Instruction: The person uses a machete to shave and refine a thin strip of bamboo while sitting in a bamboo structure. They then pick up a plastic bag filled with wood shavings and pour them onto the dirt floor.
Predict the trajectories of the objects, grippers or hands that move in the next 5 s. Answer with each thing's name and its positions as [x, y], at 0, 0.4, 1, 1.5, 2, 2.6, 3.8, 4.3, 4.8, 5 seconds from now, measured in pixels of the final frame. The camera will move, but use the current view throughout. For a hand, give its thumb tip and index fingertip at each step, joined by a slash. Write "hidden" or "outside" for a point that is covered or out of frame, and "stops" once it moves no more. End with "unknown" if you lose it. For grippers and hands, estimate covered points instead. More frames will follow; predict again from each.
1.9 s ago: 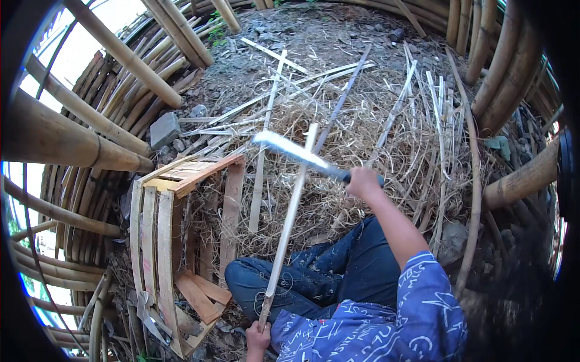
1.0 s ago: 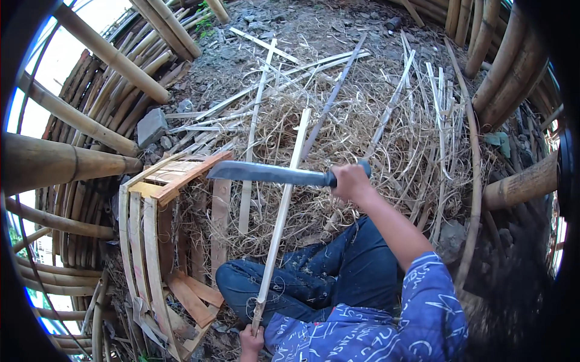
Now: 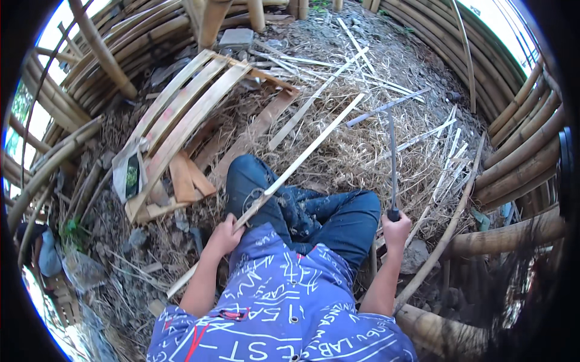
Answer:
machete with dark handle: [394, 176] [409, 177] [420, 162] [429, 136] [417, 145] [381, 167] [369, 180] [371, 185] [370, 183] [375, 184]
long pale bamboo strip: [276, 185] [284, 202] [310, 202] [325, 195] [324, 193] [307, 195] [299, 196] stops
left hand: [242, 225]/[235, 222] [249, 232]/[237, 234] [249, 231]/[237, 230] [239, 237]/[229, 234] [237, 238]/[226, 233] [237, 233]/[221, 233] [234, 228]/[219, 227] stops
right hand: [386, 211]/[390, 213] [392, 215]/[397, 219] [418, 200]/[406, 206] [433, 178]/[422, 185] [418, 181]/[407, 190] [388, 196]/[382, 209] [372, 204]/[366, 217] [371, 211]/[366, 223] [374, 209]/[367, 221] [378, 209]/[369, 222]

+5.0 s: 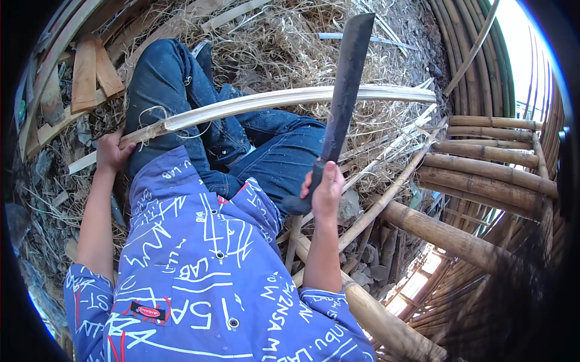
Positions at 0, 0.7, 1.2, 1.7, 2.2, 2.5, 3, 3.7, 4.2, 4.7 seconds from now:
machete with dark handle: [339, 122] [308, 116] [339, 108] [345, 106] [307, 102] [329, 98] [315, 102] [290, 98] [279, 96] [267, 95]
long pale bamboo strip: [227, 108] [224, 103] [228, 103] [226, 98] [222, 101] [222, 99] [219, 95] [206, 100] [193, 106] [170, 121]
left hand: [135, 142]/[121, 134] [135, 143]/[122, 134] [137, 142]/[123, 139] [137, 143]/[123, 142] [137, 144]/[123, 143] [137, 144]/[123, 144] [136, 144]/[121, 144] [137, 142]/[120, 147] [121, 144]/[108, 133] [26, 212]/[29, 211]
right hand: [333, 157]/[315, 167] [313, 155]/[302, 167] [308, 154]/[316, 156] [310, 153]/[315, 156] [302, 156]/[308, 156] [309, 148]/[314, 149] [304, 148]/[307, 148] [287, 147]/[289, 145] [267, 146]/[270, 144] [259, 145]/[265, 142]

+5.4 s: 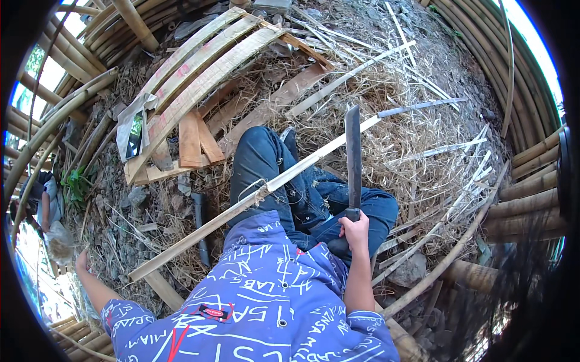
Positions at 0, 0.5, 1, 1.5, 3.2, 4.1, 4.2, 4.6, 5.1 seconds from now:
machete with dark handle: [354, 179] [352, 180] [356, 188] [365, 195] [339, 201] [348, 194] [349, 192] [333, 183] [345, 174]
long pale bamboo strip: [263, 192] [263, 192] [263, 192] [263, 192] [263, 192] [279, 181] [270, 180] [277, 172] [280, 169]
clear plastic bag of shavings: [60, 244] [108, 245] [110, 212] [115, 213] [436, 85] [431, 311] stops
left hand: [84, 243]/[80, 251] [101, 250]/[92, 257] [115, 232]/[107, 228] [124, 223]/[112, 216] [469, 25]/[479, 9] [256, 188]/[252, 170] [249, 202]/[239, 189] [251, 199]/[237, 194] [252, 199]/[240, 195]
right hand: [341, 215]/[346, 213] [343, 215]/[347, 214] [343, 219]/[347, 218] [350, 226]/[354, 226] [330, 222]/[331, 221] [336, 221]/[337, 219] [336, 219]/[336, 217] [331, 215]/[332, 209] [337, 211]/[337, 207]

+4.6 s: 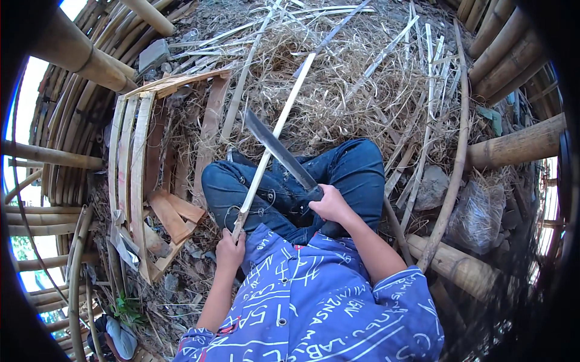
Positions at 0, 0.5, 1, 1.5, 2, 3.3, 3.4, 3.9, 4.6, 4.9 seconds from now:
machete with dark handle: [295, 170] [300, 155] [295, 153] [280, 164] [276, 158] [273, 165] [274, 164] [281, 155] [277, 169] [279, 170]
long pale bamboo strip: [253, 190] [254, 186] [254, 185] [250, 186] [244, 174] [246, 178] stops
right hand: [313, 199]/[312, 192] [315, 192]/[315, 187] [314, 187]/[315, 184] [301, 196]/[301, 190] [302, 187]/[300, 180] [297, 190]/[295, 185] [297, 191]/[296, 185] [306, 187]/[304, 183] [302, 200]/[302, 197] [303, 203]/[302, 199]

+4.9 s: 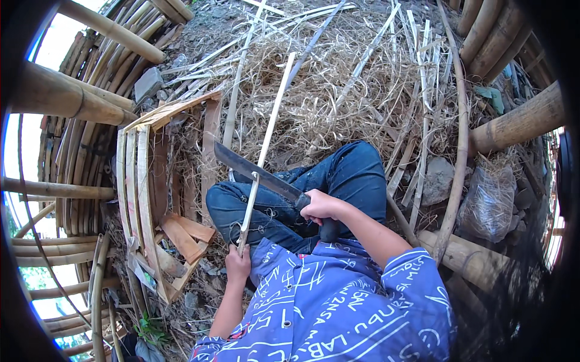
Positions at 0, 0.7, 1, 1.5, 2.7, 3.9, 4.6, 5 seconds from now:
left hand: [247, 243]/[239, 250] [247, 243]/[240, 251] [248, 242]/[240, 249] [248, 244]/[240, 250] [249, 242]/[241, 250] [249, 241]/[240, 250] [245, 241]/[237, 251] [240, 248]/[224, 248]
right hand: [303, 214]/[302, 210] [303, 214]/[303, 210] [304, 202]/[304, 196] [304, 209]/[303, 204] [301, 202]/[299, 197] [300, 210]/[297, 203] [452, 158]/[459, 155] [484, 178]/[494, 174]

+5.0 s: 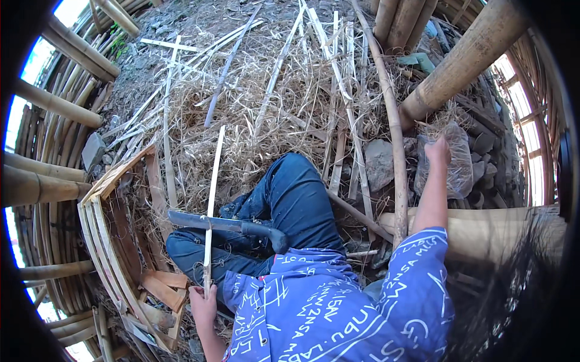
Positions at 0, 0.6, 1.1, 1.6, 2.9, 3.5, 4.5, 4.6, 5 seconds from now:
clear plastic bag of shavings: [448, 163] [445, 164] [436, 159] [425, 148] [279, 130] [222, 127] [219, 104] [224, 112] [198, 122]
left hand: [212, 285]/[199, 289] [194, 291]/[179, 286] [190, 286]/[176, 283] [194, 268]/[179, 260] [201, 143]/[211, 140] [133, 154]/[148, 146] [138, 113]/[155, 111] [143, 116]/[159, 115] [116, 134]/[129, 126]
right hand: [430, 143]/[440, 135] [435, 159]/[444, 146] [447, 149]/[451, 147] [458, 121]/[459, 117] [352, 111]/[346, 114] [351, 80]/[348, 85] [282, 104]/[279, 95] [279, 113]/[275, 107] [306, 108]/[301, 96]

